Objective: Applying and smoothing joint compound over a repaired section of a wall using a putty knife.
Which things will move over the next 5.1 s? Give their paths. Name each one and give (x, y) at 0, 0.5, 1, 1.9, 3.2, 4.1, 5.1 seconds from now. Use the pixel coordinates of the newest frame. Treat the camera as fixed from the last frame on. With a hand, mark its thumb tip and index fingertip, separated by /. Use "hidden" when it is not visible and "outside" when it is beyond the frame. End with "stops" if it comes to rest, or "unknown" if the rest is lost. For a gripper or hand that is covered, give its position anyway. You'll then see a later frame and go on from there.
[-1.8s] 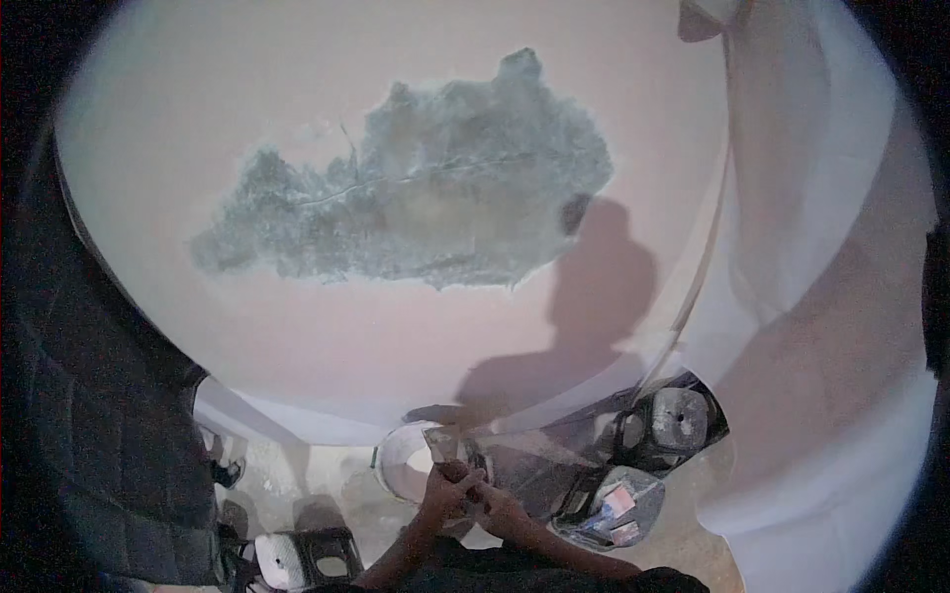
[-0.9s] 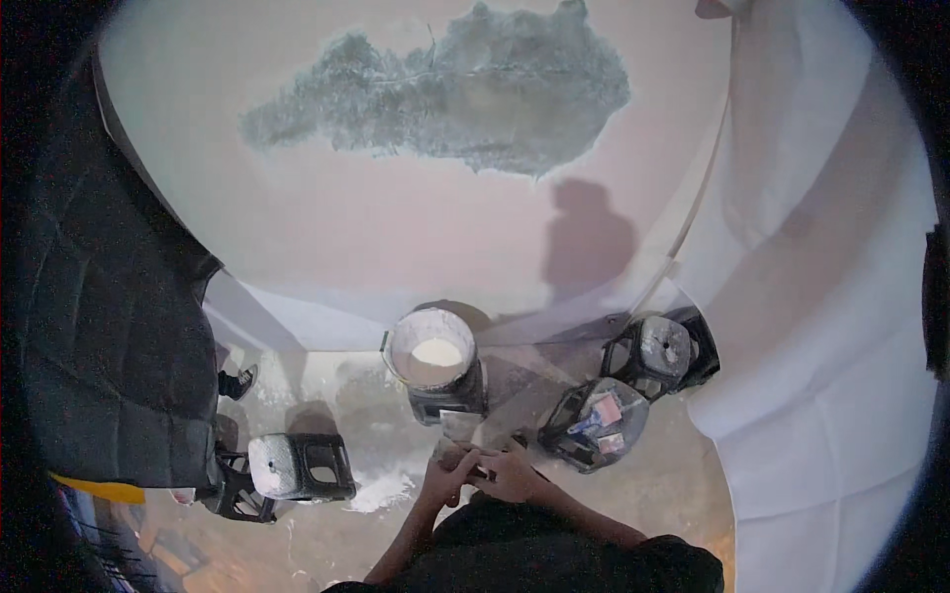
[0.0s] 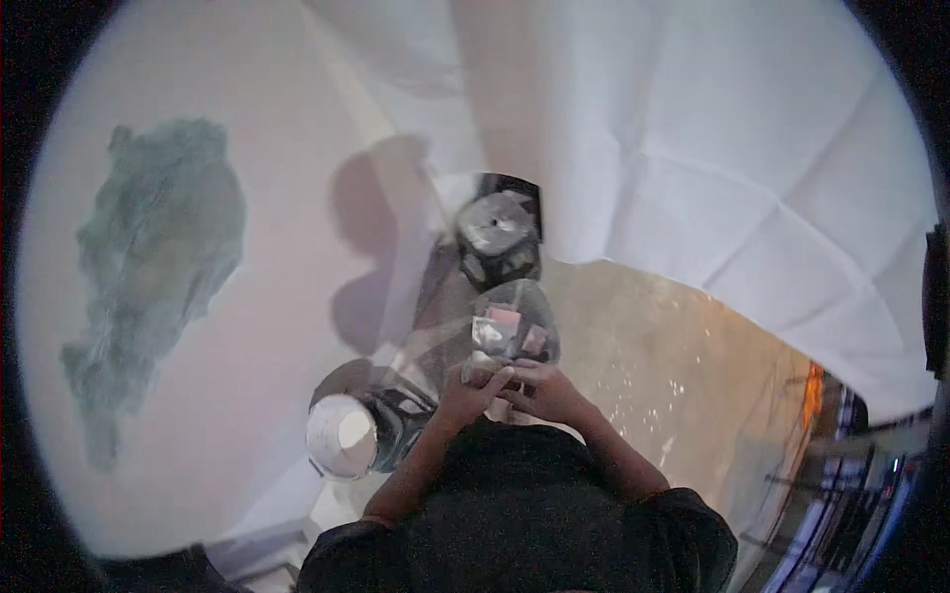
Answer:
putty knife with wooden handle: (491, 342) (554, 339) (496, 339) (482, 352) (474, 300) (398, 350) (292, 502)
reddish-brown piece of sandpaper: (488, 378) (564, 386) (512, 373) (526, 349) hidden (491, 341) hidden
left hand: (503, 375)/(501, 372) (563, 373)/(560, 365) (506, 357)/(502, 360) (486, 362)/(488, 365) (481, 318)/(493, 312) (378, 341)/(373, 329) (273, 506)/(268, 499)
right hand: (503, 394)/(495, 373) (566, 406)/(572, 397) (510, 388)/(514, 378) (516, 363)/(520, 351) (474, 355)/(470, 356) (420, 380)/(433, 380) (318, 495)/(342, 504)

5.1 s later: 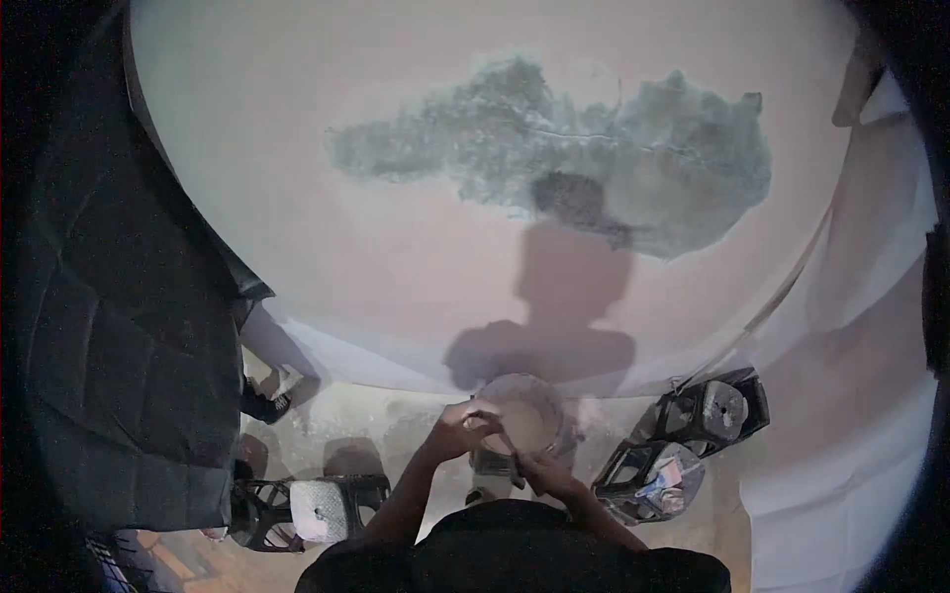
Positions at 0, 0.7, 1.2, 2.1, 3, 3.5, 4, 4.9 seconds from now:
putty knife with wooden handle: (502, 437) (464, 355) (439, 227) (434, 214) (435, 217) (438, 211) (434, 214) (433, 293)
left hand: (498, 429)/(501, 419) (440, 353)/(450, 343) (424, 267)/(445, 269) (432, 255)/(441, 279) (437, 261)/(437, 285) (434, 250)/(437, 278) (434, 253)/(437, 278) (420, 319)/(428, 342)
right hand: (520, 454)/(523, 478) (462, 364)/(457, 369) (432, 214)/(429, 227) (426, 195)/(424, 211) (425, 198)/(423, 214) (428, 195)/(429, 211) (427, 195)/(424, 212) (417, 327)/(420, 330)

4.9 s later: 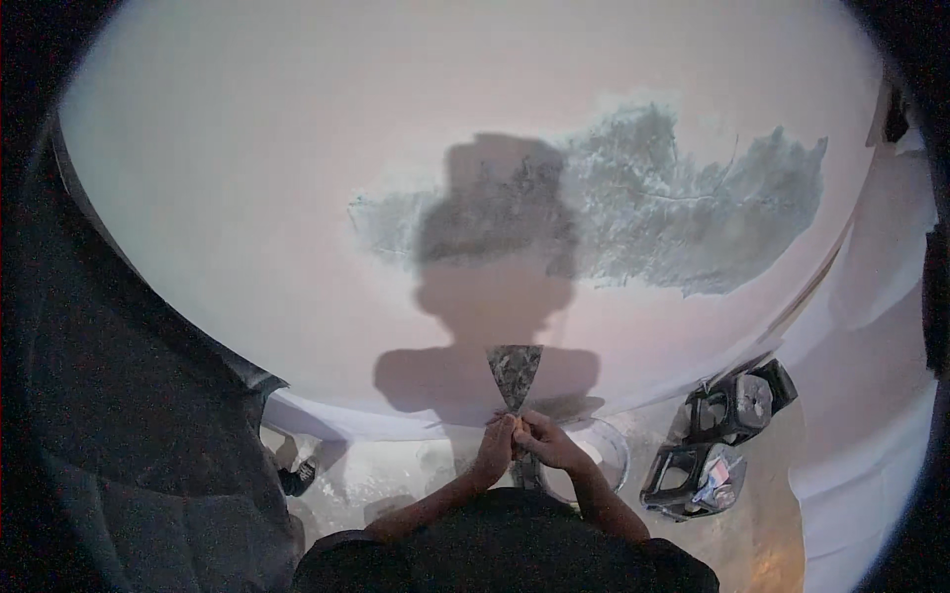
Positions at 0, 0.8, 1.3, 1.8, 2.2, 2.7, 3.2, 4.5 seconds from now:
putty knife with wooden handle: (515, 384) (453, 357) (462, 375) (466, 352) (451, 356) (473, 273) (478, 271) (480, 269)
left hand: (505, 415)/(516, 437) (447, 382)/(456, 401) (446, 402)/(459, 404) (423, 389)/(433, 393) (452, 405)/(456, 386) (477, 328)/(485, 343) (482, 330)/(493, 342) (483, 326)/(498, 329)
right hand: (512, 432)/(511, 431) (448, 398)/(454, 399) (440, 393)/(430, 401) (428, 369)/(426, 365) (436, 360)/(429, 377) (469, 283)/(465, 294) (474, 283)/(471, 298) (476, 277)/(473, 294)

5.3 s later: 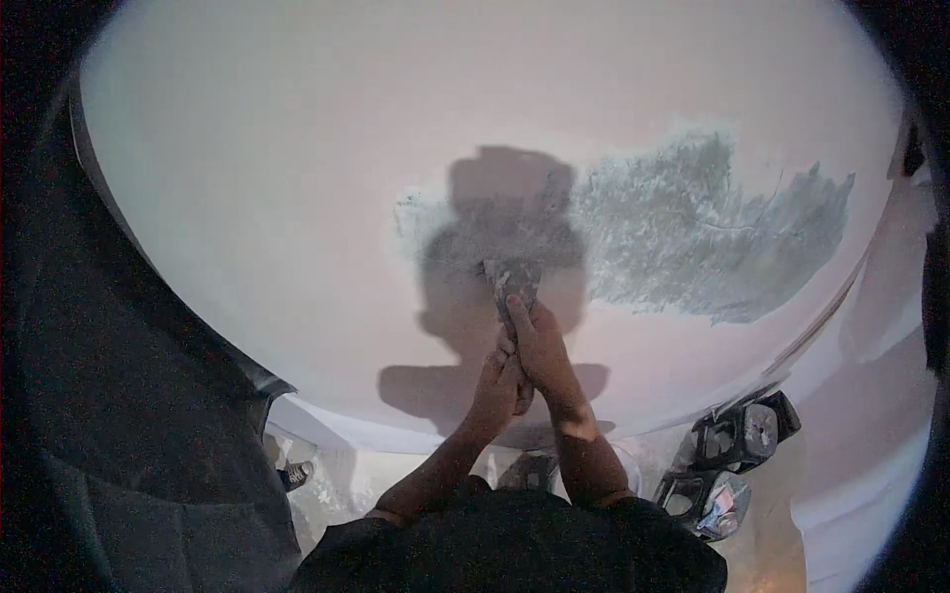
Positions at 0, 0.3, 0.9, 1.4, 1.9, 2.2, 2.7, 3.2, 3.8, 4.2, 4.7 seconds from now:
putty knife with wooden handle: (517, 294) (517, 289) (508, 292) (482, 273) (487, 286) (514, 326) (525, 325) (523, 317) (514, 334) (519, 326) (510, 317)
left hand: (514, 342)/(527, 343) (514, 343)/(529, 348) (497, 340)/(518, 341) (481, 339)/(500, 349) (487, 341)/(502, 352) (515, 377)/(526, 390) (521, 370)/(535, 383) (523, 366)/(530, 389) (514, 380)/(525, 408) (515, 373)/(528, 390) (510, 357)/(526, 371)
right hand: (512, 295)/(508, 311) (513, 295)/(509, 312) (500, 295)/(500, 312) (472, 286)/(477, 305) (483, 292)/(481, 310) (511, 333)/(502, 346) (523, 330)/(512, 343) (523, 320)/(515, 332) (510, 334)/(506, 344) (517, 328)/(509, 337) (522, 340)/(539, 298)

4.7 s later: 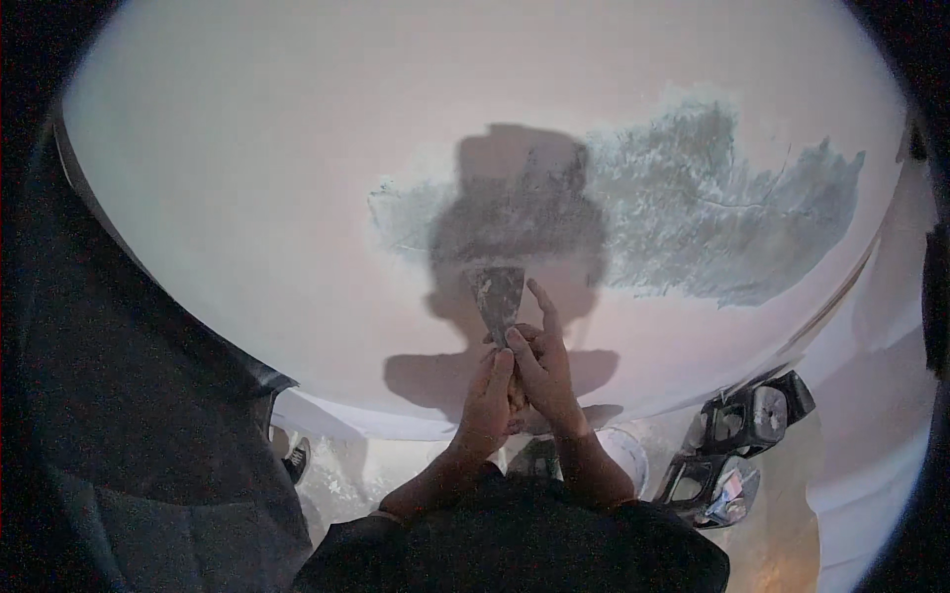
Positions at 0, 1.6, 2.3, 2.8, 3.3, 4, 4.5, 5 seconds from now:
putty knife with wooden handle: (500, 308) (504, 312) (506, 303) (509, 309) (512, 308) (504, 284) (506, 278) (495, 253)
left hand: (501, 351)/(519, 365) (506, 352)/(513, 377) (507, 341)/(514, 362) (516, 354)/(524, 377) (519, 351)/(527, 373) (504, 329)/(515, 350) (509, 320)/(520, 346) (503, 278)/(518, 310)
right hand: (514, 332)/(531, 288) (505, 426)/(510, 402) (520, 422)/(529, 402) (537, 465)/(540, 445) (556, 401)/(559, 402) (521, 441)/(530, 390) (532, 440)/(549, 415) (511, 345)/(550, 316)

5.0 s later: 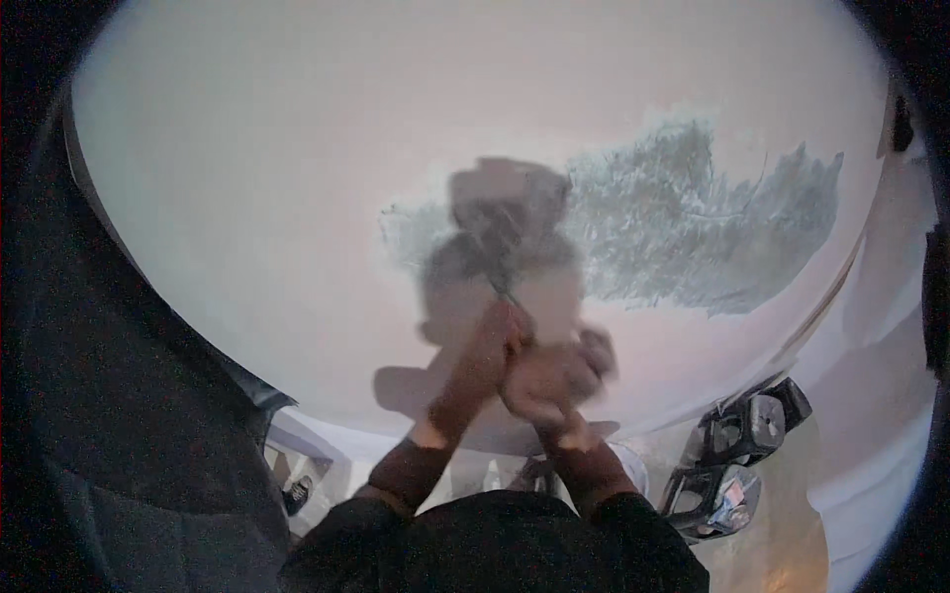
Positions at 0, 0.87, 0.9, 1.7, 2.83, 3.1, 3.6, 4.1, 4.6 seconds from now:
putty knife with wooden handle: (499, 267) (538, 281) (528, 280) (512, 316) (517, 319) (514, 319) (503, 277) (491, 246) (494, 249)
left hand: (507, 291)/(522, 321) (514, 365)/(533, 368) (515, 368)/(533, 372) (514, 386)/(525, 395) (513, 385)/(526, 399) (515, 391)/(527, 402) (496, 364)/(512, 382) (495, 345)/(504, 368) (499, 347)/(509, 371)
right hand: (515, 355)/(552, 326) (526, 317)/(499, 338) (524, 312)/(496, 334) (510, 333)/(507, 358) (508, 338)/(509, 359) (513, 332)/(507, 361) (502, 287)/(500, 294) (485, 248)/(483, 258) (487, 250)/(487, 256)

